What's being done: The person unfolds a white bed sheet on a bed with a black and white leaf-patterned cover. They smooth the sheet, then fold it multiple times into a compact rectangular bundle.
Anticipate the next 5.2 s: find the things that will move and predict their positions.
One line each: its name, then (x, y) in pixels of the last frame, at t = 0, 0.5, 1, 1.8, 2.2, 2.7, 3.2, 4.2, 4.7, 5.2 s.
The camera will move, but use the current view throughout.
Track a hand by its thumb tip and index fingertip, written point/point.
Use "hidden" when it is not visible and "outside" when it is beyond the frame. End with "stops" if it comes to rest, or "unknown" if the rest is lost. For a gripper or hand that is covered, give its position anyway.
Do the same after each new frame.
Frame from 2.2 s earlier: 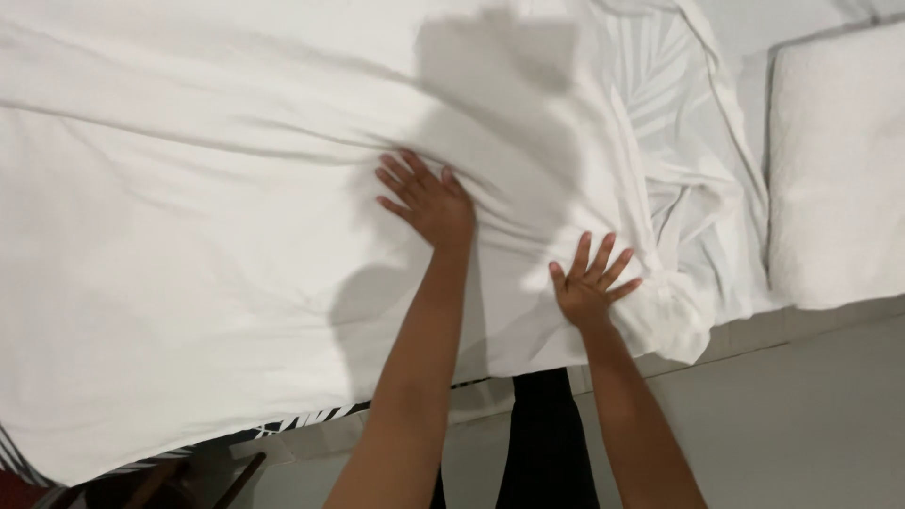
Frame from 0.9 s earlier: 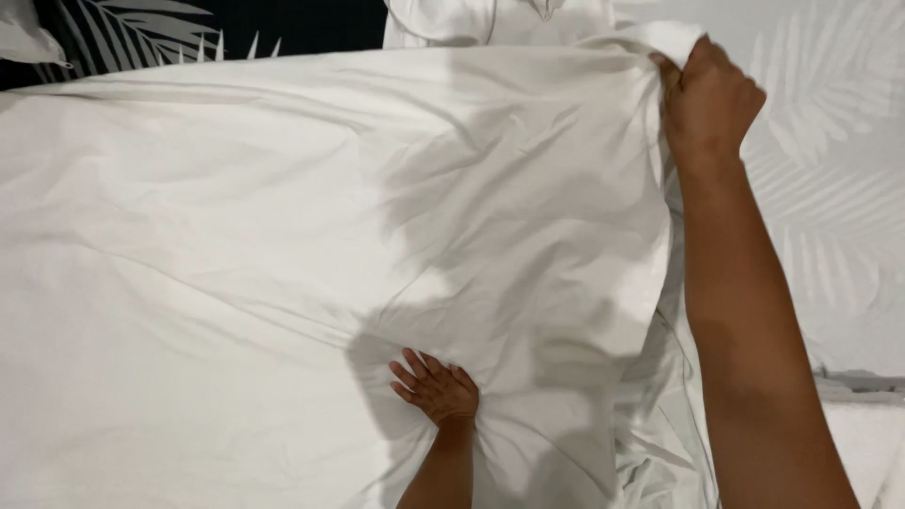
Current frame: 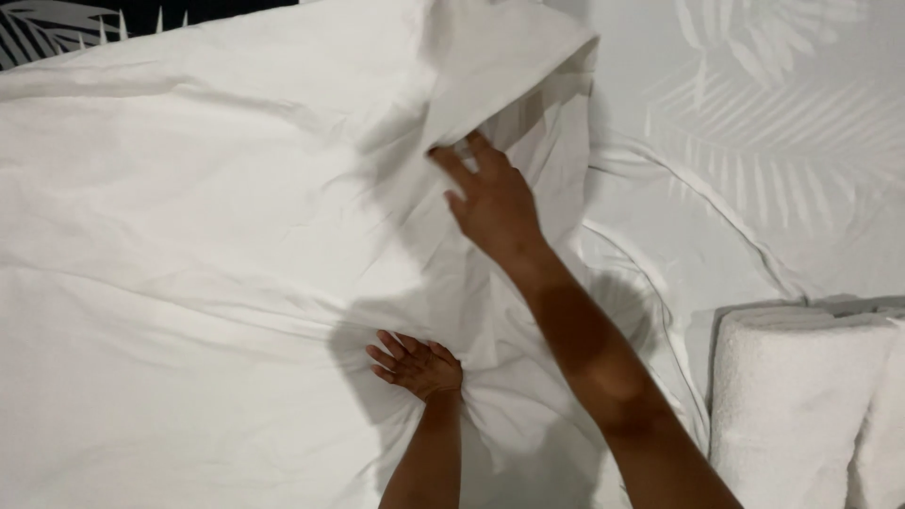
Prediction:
white bed sheet: (297, 276) (289, 262) (286, 259) (310, 292) stops
left hand: (432, 340)/(392, 331) (427, 328)/(386, 317) (424, 331)/(387, 321) (402, 324)/(360, 314) (415, 322)/(410, 292) (374, 236)/(349, 201) (40, 172)/outside (330, 141)/(290, 99) (316, 148)/(277, 109) (297, 138)/(258, 98)
right hand: (452, 193)/(449, 142) (512, 35)/(510, 35) outside (460, 313)/(473, 277) (552, 334)/(582, 301) (497, 238)/(520, 207) (502, 222)/(532, 185) (406, 202)/(403, 157) (513, 7)/outside (563, 166)/(592, 121)

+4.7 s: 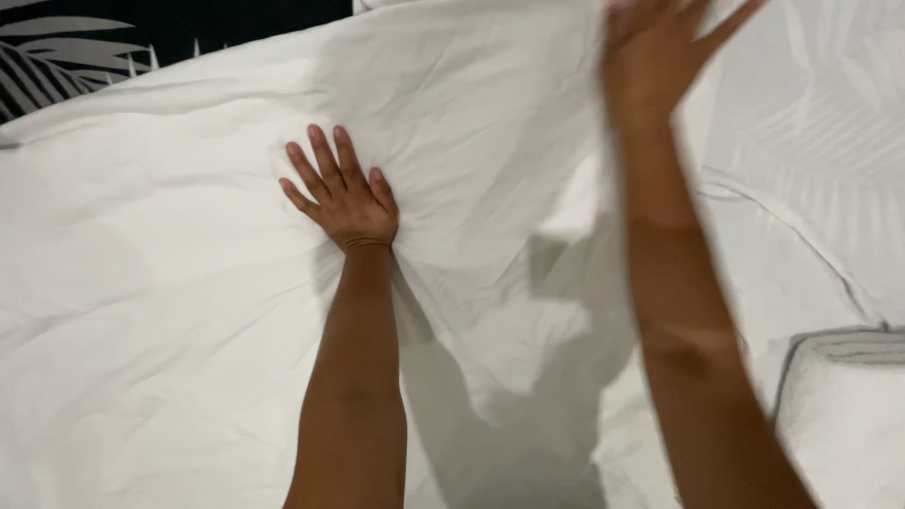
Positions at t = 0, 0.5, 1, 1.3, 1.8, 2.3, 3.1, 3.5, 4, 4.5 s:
left hand: (369, 165)/(336, 127) (354, 154)/(318, 116) (361, 143)/(327, 105) (451, 213)/(424, 184) (133, 447)/(94, 420) (428, 436)/(429, 395) (204, 468)/(176, 436) (343, 432)/(310, 408) (267, 329)/(249, 298) (406, 316)/(404, 283)
right hand: (566, 38)/outside (607, 180)/(635, 138) (595, 318)/(611, 286) (583, 319)/(600, 286) (603, 325)/(626, 291) (471, 413)/(497, 377) (369, 434)/(380, 396) (576, 438)/(609, 409) (572, 433)/(606, 407) (431, 306)/(458, 276)

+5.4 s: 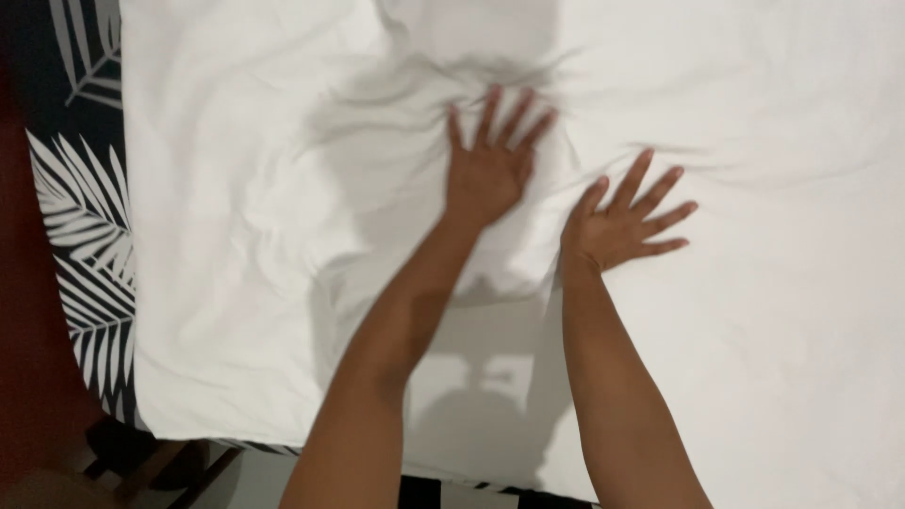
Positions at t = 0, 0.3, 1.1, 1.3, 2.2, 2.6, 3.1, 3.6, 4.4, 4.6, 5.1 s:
left hand: (527, 149)/(543, 105) outside outside (694, 130)/(740, 85) (449, 109)/(474, 62) (333, 76)/(287, 40) (258, 183)/(237, 148) (484, 287)/(477, 248) (584, 159)/(564, 117) (604, 155)/(585, 112) (605, 161)/(589, 115)
right hand: (606, 173)/(651, 153) (601, 183)/(645, 161) (628, 183)/(675, 159) (612, 186)/(669, 170) (622, 187)/(668, 170) (643, 187)/(691, 171) (652, 203)/(700, 189) (650, 211)/(697, 200) (633, 192)/(645, 148) (818, 178)/(864, 133) (668, 185)/(694, 127)

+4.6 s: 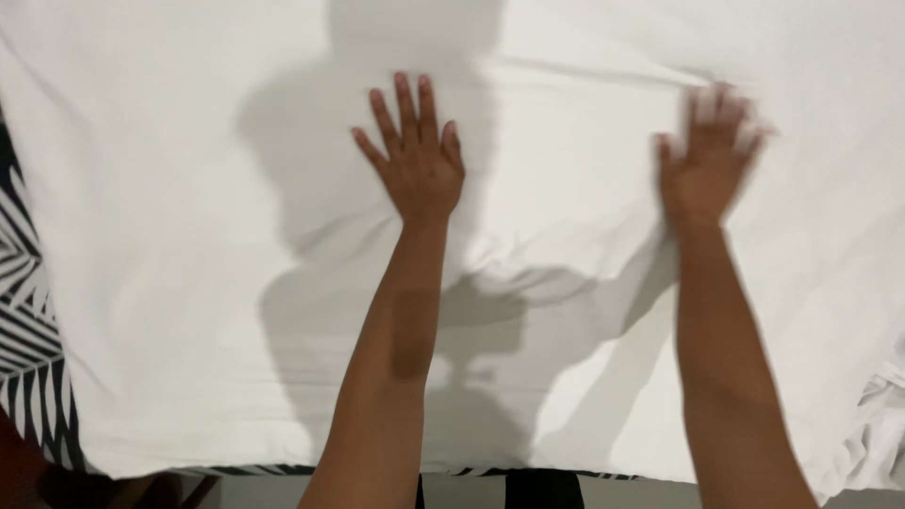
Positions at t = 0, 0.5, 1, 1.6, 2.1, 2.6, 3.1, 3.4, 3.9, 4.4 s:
white bed sheet: (460, 219) (460, 219) (460, 219) (460, 219) (553, 142) (554, 171) (575, 191) (616, 202) (554, 223) (504, 290)
left hand: (449, 121)/(422, 79) (451, 127)/(427, 81) (422, 102)/(386, 59) (588, 166)/(580, 118) (696, 333)/(711, 297) (699, 322)/(702, 282) (697, 320)/(697, 280) (736, 294)/(703, 271) (677, 298)/(665, 251) (440, 397)/(417, 320)
right hand: (654, 141)/(687, 98) (508, 148)/(523, 92) (837, 225)/(881, 215) (822, 325)/(856, 309) (821, 403)/(853, 419) (817, 390)/(831, 400) (842, 401)/(832, 401) (714, 431)/(755, 406) (645, 466)/(663, 434) outside

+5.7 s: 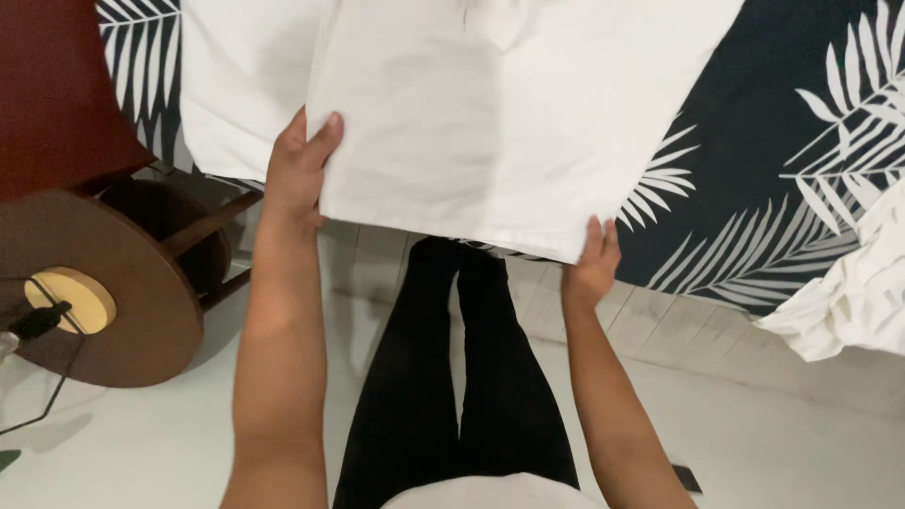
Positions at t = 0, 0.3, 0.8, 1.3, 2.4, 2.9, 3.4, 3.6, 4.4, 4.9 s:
white bed sheet: (452, 99) (481, 91) (448, 90) (458, 66) outside outside outside outside outside (514, 58)
left hand: (340, 109)/(345, 86) (314, 38)/(309, 22) (218, 181)/(211, 172) (252, 139)/(253, 135) outside outside (415, 15)/outside outside outside outside
right hand: (573, 243)/(599, 215) (580, 268)/(582, 237) (533, 274)/(524, 246) (497, 183)/(522, 149) (460, 71)/(562, 62) (460, 59)/(561, 54) (465, 69)/(564, 58) (463, 73)/(563, 60) (478, 75)/(573, 71) (471, 83)/(568, 75)

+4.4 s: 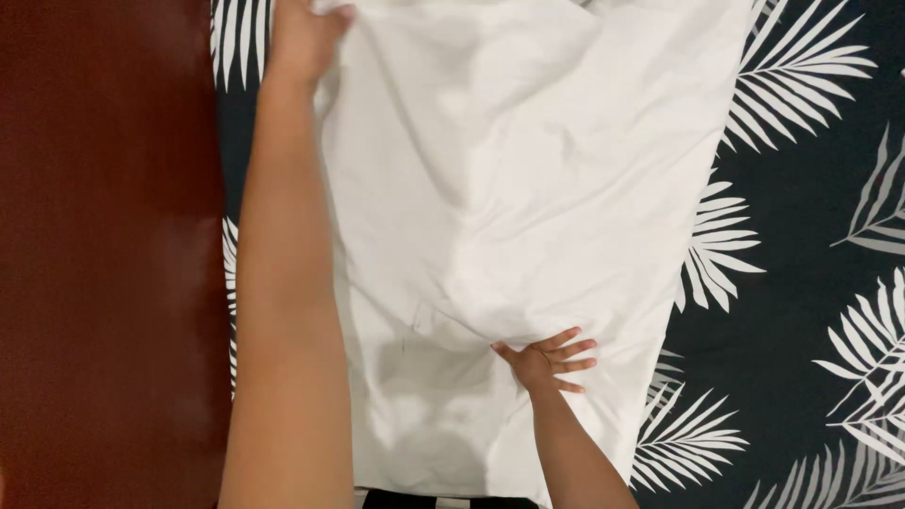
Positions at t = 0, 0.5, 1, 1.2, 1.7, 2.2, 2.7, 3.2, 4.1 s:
white bed sheet: (509, 226) (496, 243) (496, 243) (463, 376) (458, 441) outside (446, 483) stops
left hand: (357, 16)/outside (387, 244)/(355, 213) (294, 467)/(269, 454) (302, 506)/(270, 496) outside outside outside (361, 459)/(349, 426) (535, 409)/(547, 381)
right hand: (494, 340)/(583, 333) (488, 346)/(579, 337) (485, 367)/(580, 357) (504, 396)/(586, 368) outside outside outside outside/(601, 485) (599, 372)/(619, 337)

